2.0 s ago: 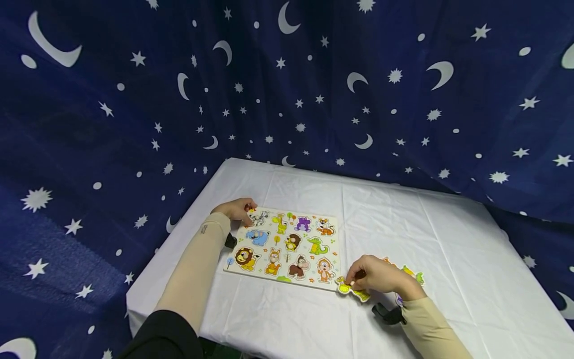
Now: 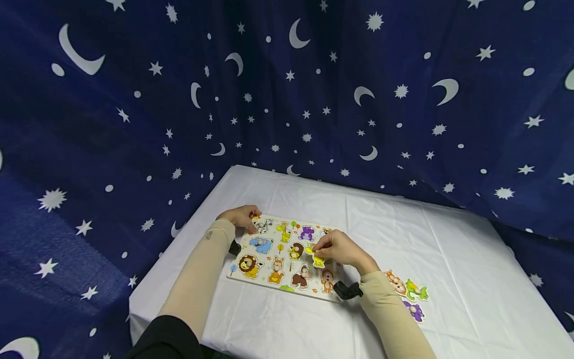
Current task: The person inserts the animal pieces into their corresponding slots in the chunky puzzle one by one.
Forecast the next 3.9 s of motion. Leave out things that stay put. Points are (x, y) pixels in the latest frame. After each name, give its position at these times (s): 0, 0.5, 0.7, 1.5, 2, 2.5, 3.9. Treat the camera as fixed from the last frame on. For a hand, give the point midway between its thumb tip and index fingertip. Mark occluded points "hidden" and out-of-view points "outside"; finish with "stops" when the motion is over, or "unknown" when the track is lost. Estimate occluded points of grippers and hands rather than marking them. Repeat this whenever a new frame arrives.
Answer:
yellow giraffe puzzle piece: (316, 256) (311, 252) (309, 248) (300, 239) (292, 238) (288, 235) (284, 235)
right hand: (322, 257) (317, 250) (316, 247) (308, 239) (299, 236) (295, 235) (291, 236)

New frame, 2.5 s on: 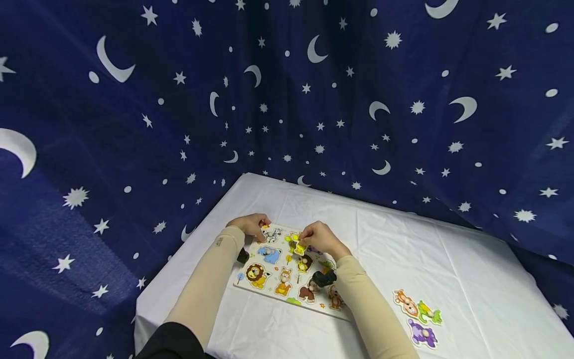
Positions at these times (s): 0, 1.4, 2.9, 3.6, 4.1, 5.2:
right hand: (305, 245) (300, 246) (309, 243) (345, 263) (388, 281) (418, 306)

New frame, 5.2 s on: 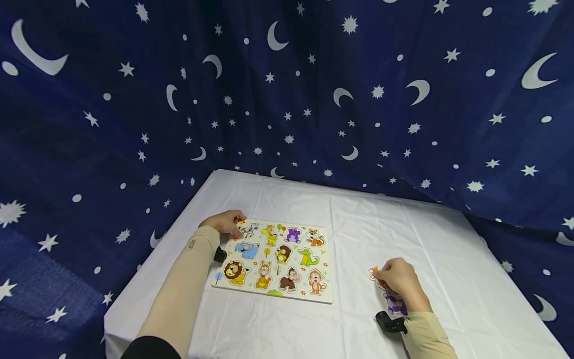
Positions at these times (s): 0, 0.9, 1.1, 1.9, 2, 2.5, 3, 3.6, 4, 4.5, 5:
orange monkey puzzle piece: (379, 277) (375, 276) (373, 276) (367, 275) (365, 275) (360, 274) (354, 274) (349, 273) (346, 271) (341, 272) (336, 275)
right hand: (388, 281) (386, 280) (386, 279) (378, 276) (377, 276) (370, 274) (364, 274) (357, 272) (354, 272) (348, 273) (343, 275)

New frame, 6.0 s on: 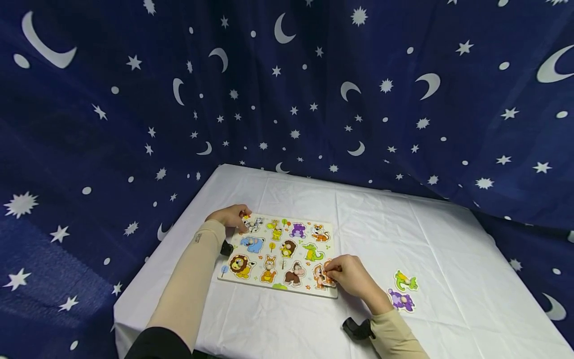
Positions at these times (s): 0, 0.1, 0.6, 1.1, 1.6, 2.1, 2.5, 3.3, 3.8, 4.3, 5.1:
green crocodile puzzle piece: (405, 282) (405, 282) (405, 282) (405, 282) (405, 282) (405, 282) (405, 282) (403, 282) (402, 282) (402, 283) (392, 280)
right hand: (333, 276) (331, 276) (325, 279) (325, 281) (325, 282) (347, 274) (378, 273) (414, 283) (414, 284) (414, 283) (404, 279)

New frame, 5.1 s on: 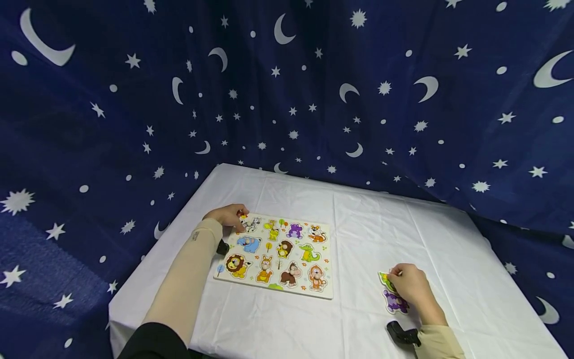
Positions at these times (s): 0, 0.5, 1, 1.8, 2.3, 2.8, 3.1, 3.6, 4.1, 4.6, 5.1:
green crocodile puzzle piece: (387, 281) (381, 279) (375, 277) (367, 271) (360, 269) (352, 265) (348, 263) (340, 260) (331, 258) (323, 257) (315, 255)
right hand: (400, 280) (392, 279) (384, 278) (374, 272) (368, 270) (360, 267) (356, 264) (348, 261) (339, 259) (331, 258) (324, 257)

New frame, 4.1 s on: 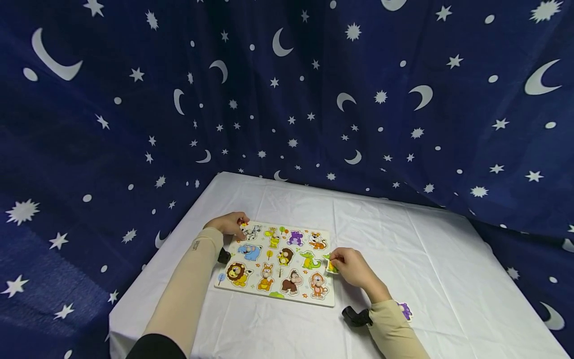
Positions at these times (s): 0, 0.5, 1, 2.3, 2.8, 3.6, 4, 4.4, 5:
green crocodile puzzle piece: (331, 264) (324, 263) (315, 262) (309, 260) stops
purple hippo puzzle piece: (404, 311) (404, 311) (404, 311) (404, 311) (404, 311) (404, 311) (398, 310) (395, 309) (390, 309)
right hand: (339, 265) (331, 264) (324, 263) (312, 263) (320, 262) (402, 296) (413, 312) (408, 315) (404, 311)

